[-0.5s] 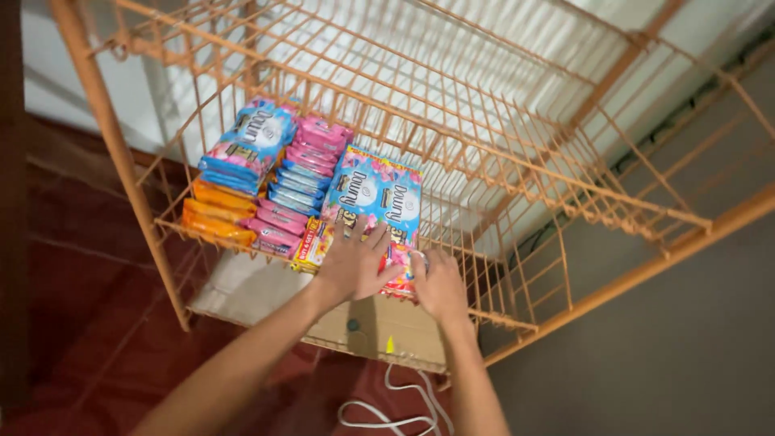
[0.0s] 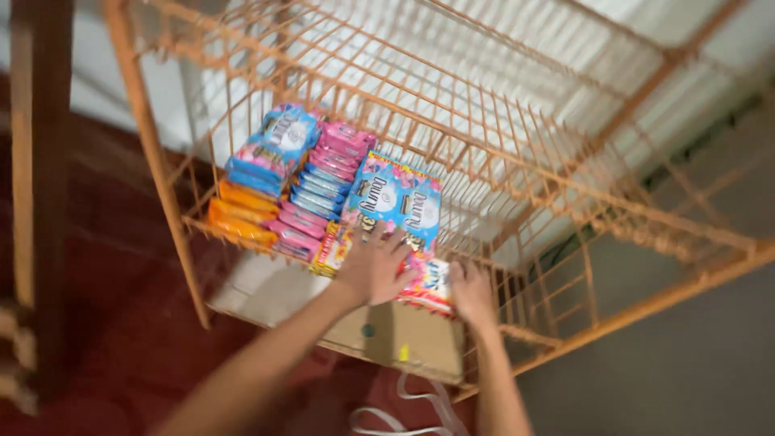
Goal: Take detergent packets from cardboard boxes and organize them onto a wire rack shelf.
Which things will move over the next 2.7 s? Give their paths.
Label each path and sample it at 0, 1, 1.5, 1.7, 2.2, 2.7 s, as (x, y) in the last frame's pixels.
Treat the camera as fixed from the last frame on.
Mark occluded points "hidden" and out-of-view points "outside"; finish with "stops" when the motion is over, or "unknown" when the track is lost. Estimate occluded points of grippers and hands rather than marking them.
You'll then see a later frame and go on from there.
pink Surf detergent packet: (425, 281) (416, 282) (390, 285) stops

